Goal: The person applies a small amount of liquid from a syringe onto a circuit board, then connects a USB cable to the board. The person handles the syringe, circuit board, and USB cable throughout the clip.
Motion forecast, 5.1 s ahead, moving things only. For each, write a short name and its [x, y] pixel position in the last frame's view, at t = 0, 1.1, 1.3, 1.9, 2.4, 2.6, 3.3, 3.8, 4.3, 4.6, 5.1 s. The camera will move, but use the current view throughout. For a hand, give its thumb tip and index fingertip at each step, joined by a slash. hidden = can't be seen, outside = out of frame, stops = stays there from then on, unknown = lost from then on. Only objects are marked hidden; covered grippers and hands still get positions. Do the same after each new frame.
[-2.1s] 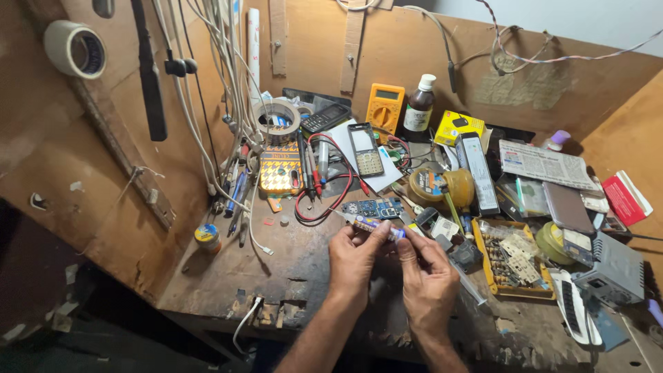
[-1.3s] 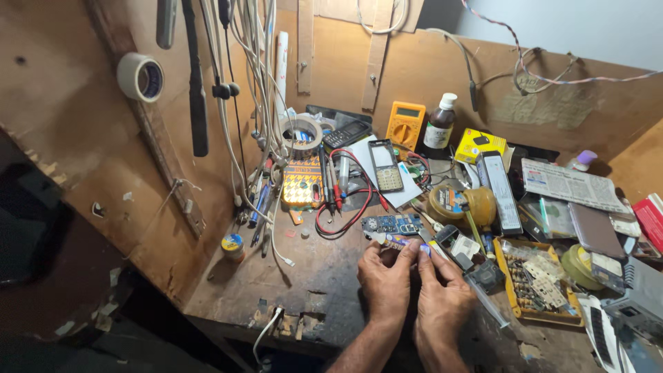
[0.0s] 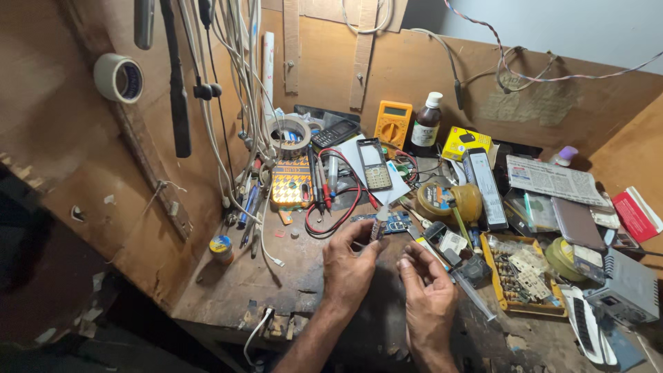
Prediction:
syringe with purple plunger: [377, 228] [371, 238] [373, 239] [360, 229] [295, 217] [279, 212] [311, 208] [350, 218] [354, 221] stops
small syringe needle tip: [385, 206] [389, 235] [391, 237] [386, 249] [381, 260] stops
small grey syringe cap: [295, 233] [295, 233] [295, 233] [295, 233] [310, 223] [316, 219] [335, 205] [377, 219] [370, 221] stops
left hand: [382, 242]/[376, 228] [363, 248]/[368, 231] [362, 252]/[367, 234] [359, 240]/[354, 226] [309, 215]/[291, 206] [289, 209]/[272, 202] [311, 216]/[304, 203] [337, 232]/[345, 213] stops
right hand: [403, 262]/[411, 244] [392, 231]/[392, 232] [396, 232]/[396, 231] [396, 254]/[400, 254] [387, 233]/[394, 226] [326, 234]/[328, 219] [350, 211]/[344, 205] [388, 219]/[377, 213] [376, 224]/[374, 210] stops

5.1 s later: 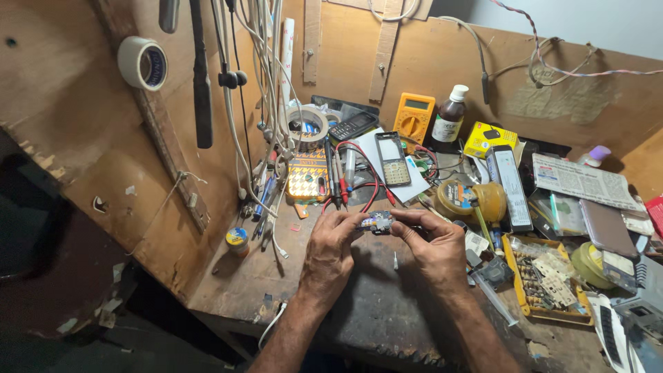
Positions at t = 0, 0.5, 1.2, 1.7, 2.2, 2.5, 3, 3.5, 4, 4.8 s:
syringe with purple plunger: [370, 223] [371, 224] [366, 225] [372, 222] [372, 227] [375, 228] [376, 229] [371, 221] [376, 224] [383, 209]
left hand: [352, 233]/[364, 214] [352, 236]/[365, 216] [346, 238]/[360, 216] [346, 247]/[366, 214] [355, 237]/[376, 215] [356, 238]/[377, 218] [359, 237]/[379, 218] [362, 233]/[374, 214] [370, 234]/[385, 214] [374, 219]/[386, 200]
right hand: [394, 227]/[393, 212] [393, 227]/[391, 214] [391, 225]/[388, 217] [391, 223]/[392, 223] [397, 217]/[404, 231] [399, 220]/[405, 230] [402, 220]/[404, 239] [590, 164]/[625, 139] [613, 170]/[627, 163] [407, 207]/[408, 200]

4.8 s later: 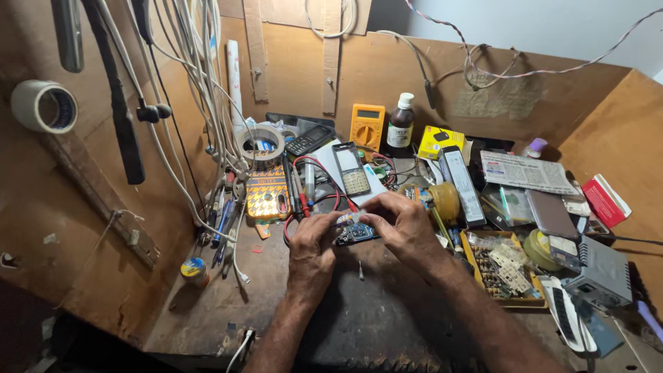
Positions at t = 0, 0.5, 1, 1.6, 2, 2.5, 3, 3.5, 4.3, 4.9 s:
syringe with purple plunger: [345, 220] [343, 219] [296, 207] [227, 199] [234, 200] [245, 209] [242, 214] stops
blue phone circuit board: [357, 233] [357, 233] [357, 233] [357, 233] [357, 233] [357, 233] [357, 233] [376, 228] [371, 239] [370, 239]
small syringe needle tip: [360, 270] [360, 270] [360, 270] [350, 262] [342, 256] hidden hidden hidden hidden hidden
flat white and yellow blade pack: [417, 256] [417, 256] [417, 256] [417, 256] [417, 256] [417, 256] [417, 256] [417, 256] [424, 253] [411, 239]
small black box with yellow label: [460, 269] [460, 269] [460, 269] [460, 269] [460, 269] [460, 269] [452, 274] [448, 280] [452, 271] [441, 250]
left hand: [334, 232]/[343, 212] [327, 238]/[340, 214] [288, 221]/[281, 205] [228, 222]/[222, 204] [231, 229]/[226, 206] [256, 251]/[248, 223] [341, 245]/[344, 218] [364, 244]/[361, 210] [358, 257]/[352, 214] [360, 259]/[351, 219]
right hand: [363, 217]/[365, 209] [357, 212]/[368, 219] [351, 269]/[379, 265] [353, 269]/[374, 267] [339, 261]/[352, 261] [257, 229]/[270, 237] [420, 264]/[431, 257] [427, 277]/[447, 264] [438, 268]/[453, 258] [436, 260]/[453, 248]

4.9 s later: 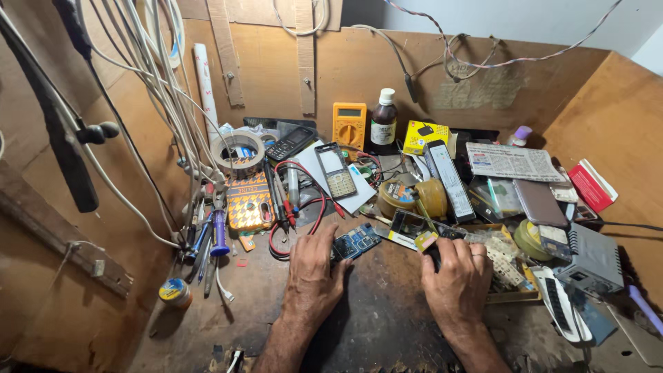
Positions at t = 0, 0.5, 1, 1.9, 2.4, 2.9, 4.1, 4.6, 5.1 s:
blue phone circuit board: [354, 242] [350, 245] [347, 248] [346, 246] [338, 253] [345, 251] [345, 251] [350, 239] [349, 234]
white USB cable: [235, 361] [235, 361] [235, 361] [235, 361] [235, 361] [235, 361] [314, 256] [352, 287] [363, 278]
small black box with yellow label: [429, 246] [427, 246] [420, 250] [419, 248] [417, 249] [416, 251] [424, 244] stops
left hand: [346, 264]/[333, 224] [350, 269]/[330, 225] [351, 266]/[326, 224] [348, 264]/[329, 226] [325, 265]/[315, 245] [303, 286]/[294, 261] [316, 298]/[314, 301] [347, 244]/[331, 238] [351, 257]/[323, 237]
right hand: [423, 258]/[439, 244] [418, 256]/[437, 247] [408, 258]/[429, 238] [409, 255]/[429, 241] [409, 255]/[425, 238] [410, 256]/[424, 239] [387, 267]/[366, 265] [388, 232]/[377, 239] [393, 227]/[382, 232]

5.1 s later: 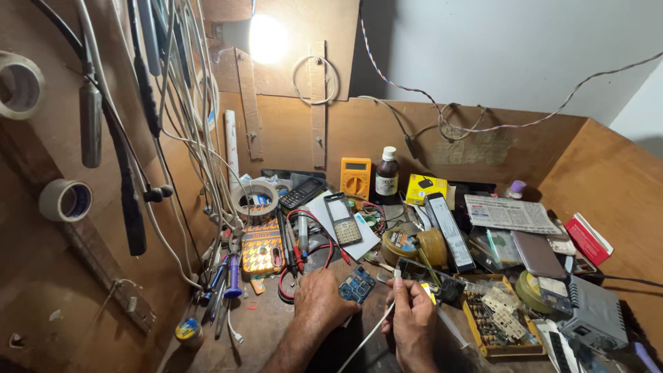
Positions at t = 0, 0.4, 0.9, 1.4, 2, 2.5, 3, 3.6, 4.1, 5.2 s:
blue phone circuit board: [355, 287] [352, 283] [355, 295] [358, 297] [349, 282] [344, 269] stops
white USB cable: [370, 334] [367, 343] [362, 345] [356, 359] [358, 355] [359, 372] outside stops
left hand: [358, 311]/[331, 289] [345, 285]/[335, 274] [352, 281]/[344, 268] [329, 270]/[346, 279] [337, 281]/[356, 273] [333, 266]/[347, 254] stops
right hand: [398, 281]/[388, 286] [400, 283]/[390, 288] [402, 281]/[391, 291] [392, 286]/[388, 293] [396, 286]/[389, 291] [373, 297]/[372, 292] [367, 299]/[366, 294] [368, 295]/[359, 303] [372, 296]/[361, 310] [375, 294]/[363, 309]

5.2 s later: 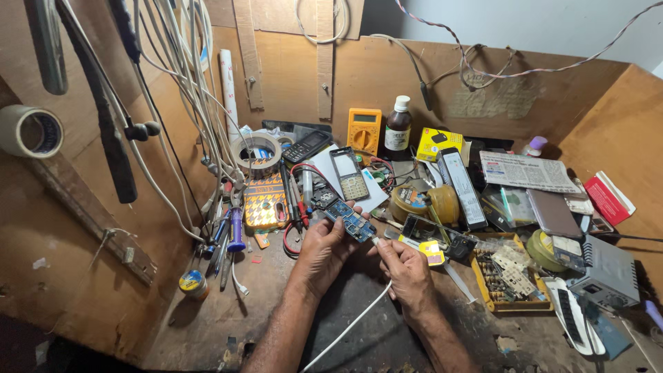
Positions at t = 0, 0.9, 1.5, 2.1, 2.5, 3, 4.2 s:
blue phone circuit board: [349, 221] [348, 221] [351, 220] [350, 221] [352, 224] [365, 215] [374, 220]
white USB cable: [354, 323] [352, 325] [351, 328] [351, 331] [361, 332] [381, 324] [380, 323]
left hand: [340, 217]/[352, 203] [340, 218]/[351, 206] [346, 221]/[357, 210] [346, 223]/[357, 212] [349, 225]/[362, 221] [376, 228]/[378, 228] [390, 227]/[362, 224]
right hand: [382, 242]/[369, 256] [376, 247]/[371, 249] [374, 250]/[372, 246] [373, 252]/[372, 250] [376, 247]/[387, 240] [378, 246]/[380, 236] [386, 244]/[383, 243]

